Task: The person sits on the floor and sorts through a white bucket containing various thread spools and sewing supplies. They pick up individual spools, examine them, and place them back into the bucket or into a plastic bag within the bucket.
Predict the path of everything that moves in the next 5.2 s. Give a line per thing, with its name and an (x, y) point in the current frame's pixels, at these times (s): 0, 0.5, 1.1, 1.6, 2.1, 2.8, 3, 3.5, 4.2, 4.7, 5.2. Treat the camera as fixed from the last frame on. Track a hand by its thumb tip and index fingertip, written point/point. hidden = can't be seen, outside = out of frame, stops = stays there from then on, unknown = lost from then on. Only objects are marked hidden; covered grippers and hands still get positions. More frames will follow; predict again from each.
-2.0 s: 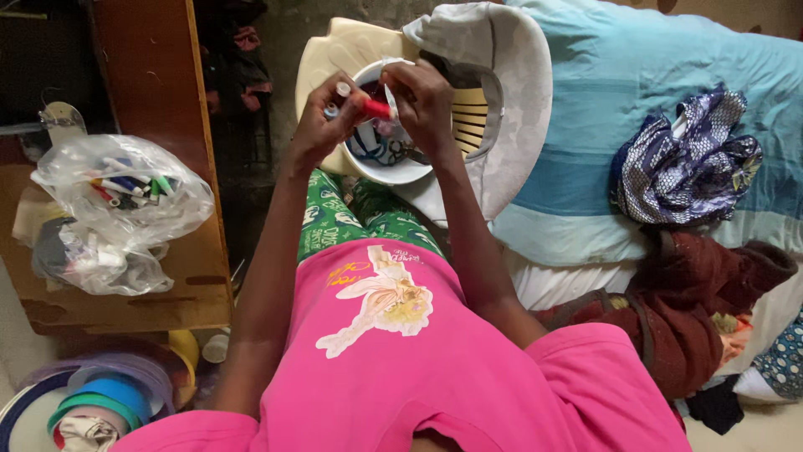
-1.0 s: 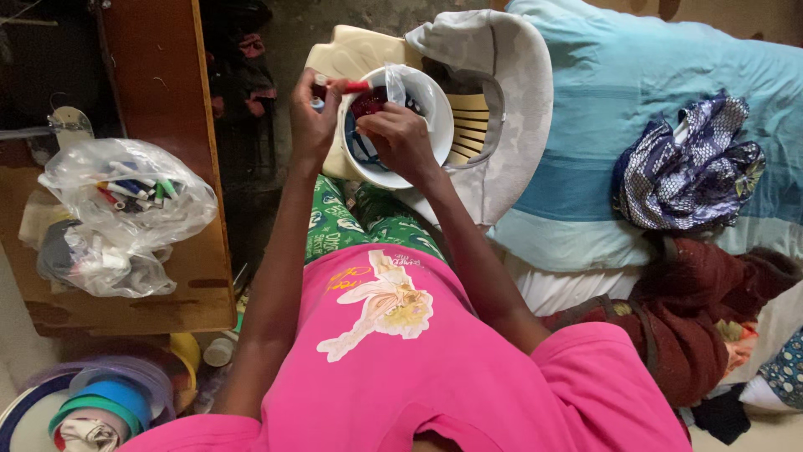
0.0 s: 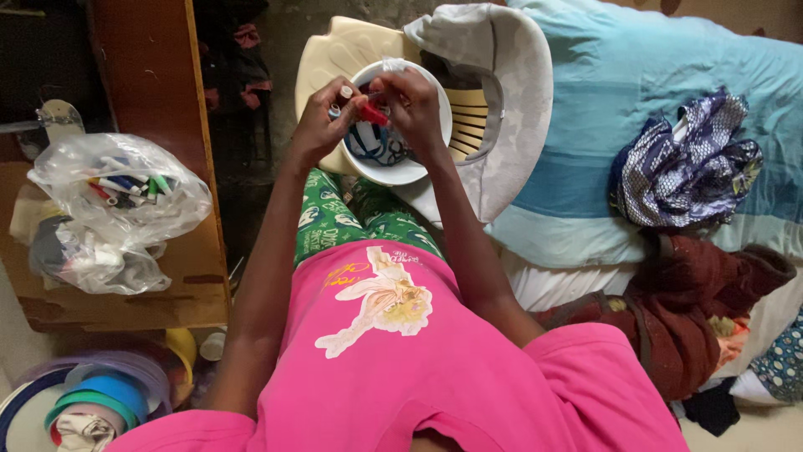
red thread spool: (371, 113) (374, 111) (352, 87) (372, 116) (403, 63) (375, 96) (359, 130) (462, 101) (452, 113) (453, 95) (375, 121)
light blue thread spool: (334, 113) (333, 112) (317, 105) (333, 110) (322, 98) (319, 117) (330, 117) (442, 62) (421, 90) (347, 82) (345, 75)
maroon thread spool: (344, 95) (343, 93) (320, 86) (345, 94) (331, 81) (292, 83) (284, 84) (264, 89) (306, 99) (314, 102) (325, 85)
left hand: (360, 95)/(355, 99) (356, 94)/(355, 99) (345, 85)/(337, 91) (362, 99)/(361, 109) (348, 79)/(345, 82) (289, 68)/(306, 95) (298, 74)/(319, 97) (267, 78)/(288, 86) (335, 72)/(329, 61) (344, 89)/(347, 102) (339, 67)/(336, 73)
right hand: (382, 92)/(375, 87) (379, 98)/(372, 92) (364, 128)/(362, 124) (378, 105)/(371, 98) (412, 69)/(408, 62) (364, 112)/(366, 95) (334, 136)/(347, 114) (444, 84)/(432, 81) (427, 104)/(421, 104) (427, 81)/(421, 56) (366, 102)/(361, 97)

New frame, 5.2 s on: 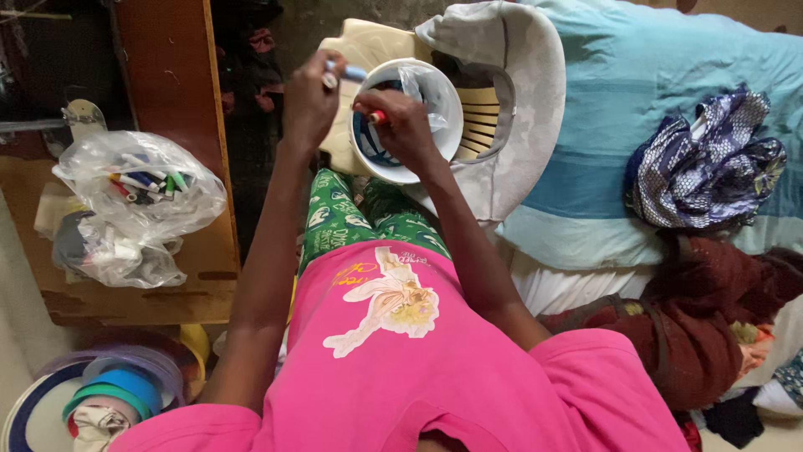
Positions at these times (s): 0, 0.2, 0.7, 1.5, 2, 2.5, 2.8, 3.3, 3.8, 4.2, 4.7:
red thread spool: (378, 117) (402, 85) (387, 107) (400, 92) (410, 90) (394, 131) (397, 138) (403, 117) (389, 113) (398, 105) (422, 83)
light blue thread spool: (349, 72) (375, 109) (367, 87) (369, 114) (379, 117) (341, 64) (276, 39) (313, 43) (341, 71) (351, 77) (380, 107)
maroon thread spool: (329, 82) (341, 107) (325, 99) (332, 106) (335, 109) (322, 81) (267, 64) (279, 85) (315, 99) (312, 97) (335, 112)
left hand: (342, 63)/(339, 70) (365, 92)/(360, 94) (352, 86)/(352, 90) (360, 95)/(354, 100) (367, 104)/(367, 103) (335, 60)/(323, 59) (270, 44)/(260, 45) (313, 56)/(294, 53) (337, 78)/(327, 71) (344, 81)/(341, 63) (366, 104)/(370, 97)
right hand: (369, 98)/(364, 93) (377, 87)/(377, 78) (375, 109)/(366, 96) (385, 95)/(378, 84) (394, 84)/(389, 83) (378, 120)/(379, 116) (388, 132)/(383, 131) (384, 103)/(386, 67) (370, 99)/(371, 78) (377, 98)/(377, 82) (395, 84)/(398, 72)

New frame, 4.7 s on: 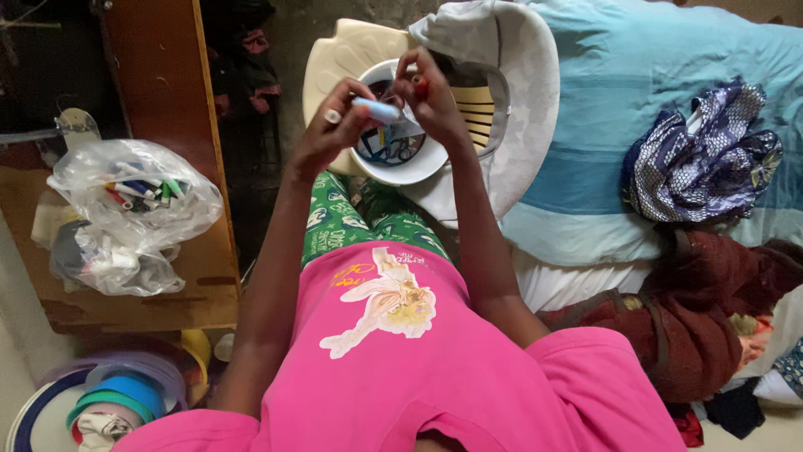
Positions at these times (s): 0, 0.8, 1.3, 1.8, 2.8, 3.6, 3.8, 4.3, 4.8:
red thread spool: (419, 87) (419, 101) (380, 132) (427, 115) hidden (388, 128) (393, 126) (387, 128) (372, 142)
light blue thread spool: (378, 110) (392, 102) (370, 127) hidden hidden hidden hidden hidden hidden
maroon thread spool: (333, 117) (295, 96) (326, 110) (359, 115) (364, 131) (365, 132) (369, 133) (364, 123) (351, 126)
left hand: (363, 108)/(367, 101) (314, 82)/(331, 73) (345, 109)/(334, 86) (339, 109)/(340, 114) (353, 123)/(352, 119) (354, 132)/(349, 129) (356, 129)/(355, 125) (353, 120)/(346, 117) (343, 122)/(336, 120)
right hand: (392, 87)/(395, 75) (399, 90)/(390, 92) (353, 135)/(357, 123) (395, 113)/(388, 84) (384, 118)/(374, 113) (382, 127)/(371, 115) (377, 125)/(371, 119) (379, 119)/(372, 114) (368, 133)/(364, 130)

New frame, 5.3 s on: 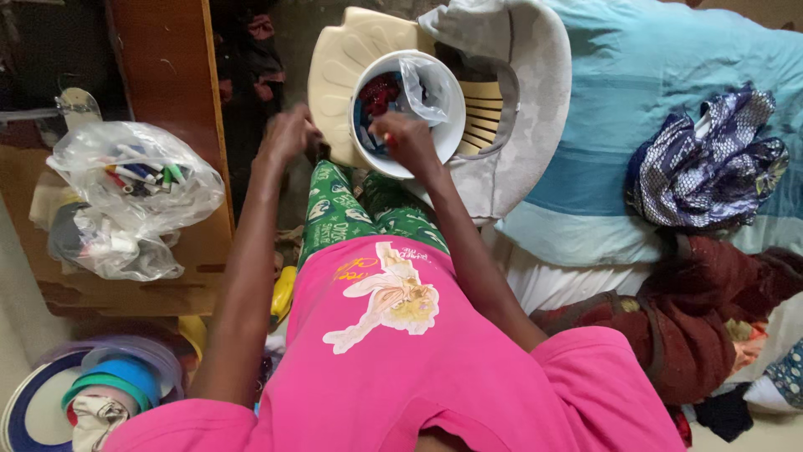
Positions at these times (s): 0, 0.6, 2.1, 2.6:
red thread spool: (388, 138) (392, 153) (452, 100) (408, 110)
light blue thread spool: hidden hidden (424, 95) (382, 114)
maroon thread spool: (314, 134) (366, 113) (390, 98) (380, 101)
left hand: (309, 127)/(308, 123) (357, 108)/(356, 105) (383, 100)/(386, 80) (384, 115)/(388, 97)
right hand: (386, 129)/(379, 128) (385, 138)/(372, 131) (446, 82)/(443, 82) (405, 91)/(398, 94)

